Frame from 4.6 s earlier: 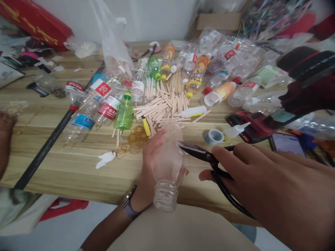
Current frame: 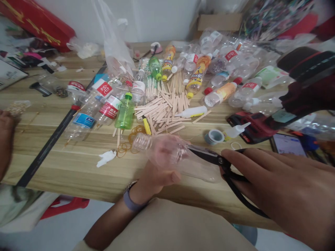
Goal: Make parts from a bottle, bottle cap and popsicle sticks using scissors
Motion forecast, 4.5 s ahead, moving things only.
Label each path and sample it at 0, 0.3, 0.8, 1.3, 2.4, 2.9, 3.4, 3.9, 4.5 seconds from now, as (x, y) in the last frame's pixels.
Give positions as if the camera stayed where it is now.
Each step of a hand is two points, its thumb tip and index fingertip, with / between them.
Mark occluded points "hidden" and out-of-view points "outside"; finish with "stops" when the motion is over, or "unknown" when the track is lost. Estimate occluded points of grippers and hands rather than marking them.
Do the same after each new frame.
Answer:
clear unlabeled plastic bottle: (178, 157) (185, 165) (185, 173) (175, 170) (182, 167) (184, 165) (165, 177) (160, 166) (161, 176)
black scissors: (222, 162) (222, 160) (216, 145) (213, 151) (212, 148) (209, 146) (209, 150) (209, 171) (200, 169)
left hand: (181, 178)/(179, 143) (173, 170)/(182, 144) (160, 136)/(180, 141) (158, 131)/(178, 142) (161, 130)/(175, 137) (161, 134)/(174, 137) (160, 126)/(181, 156) (151, 126)/(173, 138) (154, 132)/(174, 147)
right hand: (237, 167)/(224, 156) (241, 168)/(226, 158) (227, 146)/(218, 140) (228, 150)/(217, 146) (237, 151)/(225, 155) (233, 149)/(224, 156) (227, 152)/(213, 147) (217, 175)/(206, 163) (205, 160)/(192, 145)

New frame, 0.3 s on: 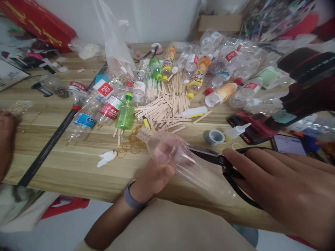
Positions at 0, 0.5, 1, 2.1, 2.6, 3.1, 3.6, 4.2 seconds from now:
clear unlabeled plastic bottle: (186, 165) (185, 174) (175, 171) (183, 167) (185, 165) (165, 177) (160, 167) (162, 176)
black scissors: (223, 161) (216, 146) (213, 151) (212, 148) (210, 147) (209, 150) (209, 172) (201, 170)
left hand: (173, 170)/(182, 144) (160, 136)/(180, 142) (158, 132)/(179, 142) (162, 130)/(175, 138) (161, 134)/(174, 138) (160, 127)/(181, 157) (152, 127)/(173, 138) (154, 132)/(175, 147)
right hand: (242, 169)/(227, 159) (227, 147)/(219, 141) (228, 151)/(217, 146) (238, 152)/(225, 156) (234, 149)/(225, 156) (227, 152)/(214, 148) (218, 176)/(206, 164) (205, 161)/(192, 146)

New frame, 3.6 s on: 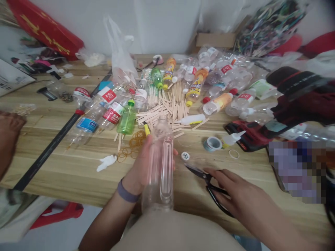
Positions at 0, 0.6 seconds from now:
clear unlabeled plastic bottle: (160, 171) (161, 181)
black scissors: (207, 178) (199, 175)
left hand: (153, 132)/(173, 143) (155, 137)/(174, 152)
right hand: (215, 181)/(205, 170) (203, 166)/(191, 151)

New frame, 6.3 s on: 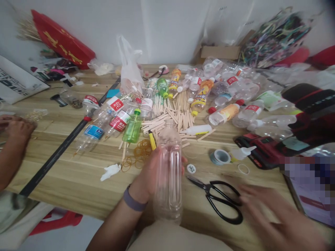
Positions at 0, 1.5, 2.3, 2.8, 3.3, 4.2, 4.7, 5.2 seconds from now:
clear unlabeled plastic bottle: (169, 178) (162, 162) (153, 170) (149, 164) (142, 164) (160, 152) (161, 147) (165, 149)
black scissors: (207, 188) (207, 166) (184, 156) (180, 155) (177, 152) (214, 175) (210, 193) (207, 186)
left hand: (161, 146)/(178, 151) (151, 134)/(167, 137) (147, 140)/(173, 141) (143, 137)/(168, 140) (137, 138)/(163, 135) (138, 132)/(159, 134) (138, 129)/(159, 134) (147, 130)/(161, 132)
right hand: (237, 206)/(228, 192) (206, 182)/(194, 167) (194, 164)/(189, 157) unknown

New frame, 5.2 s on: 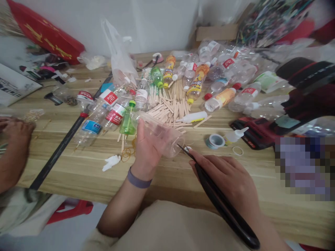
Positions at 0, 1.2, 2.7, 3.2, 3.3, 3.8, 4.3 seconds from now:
black scissors: (198, 165) (200, 162) (203, 173) (204, 173) (201, 173) (200, 164) (193, 154)
left hand: (141, 119)/(155, 120) (146, 119)/(159, 121) (145, 129)/(156, 128) (146, 129)/(152, 124) (145, 126)/(153, 125) (145, 125)/(155, 128) (147, 123)/(154, 126)
right hand: (195, 162)/(190, 151) (199, 162)/(194, 152) (196, 172)/(187, 166) (199, 170)/(192, 163) (199, 170)/(193, 163) (191, 160)/(192, 175) (188, 153)/(189, 164)

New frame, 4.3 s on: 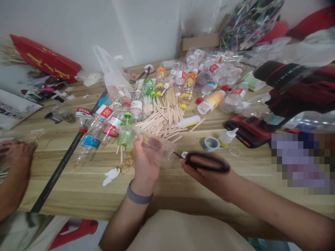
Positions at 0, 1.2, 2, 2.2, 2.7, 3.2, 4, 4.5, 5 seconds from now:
right hand: (183, 160)/(186, 171) (180, 156)/(181, 171) (183, 162)/(184, 168) (177, 155)/(180, 173) (177, 154)/(179, 172) (177, 155)/(177, 172) (175, 153)/(175, 171) stops

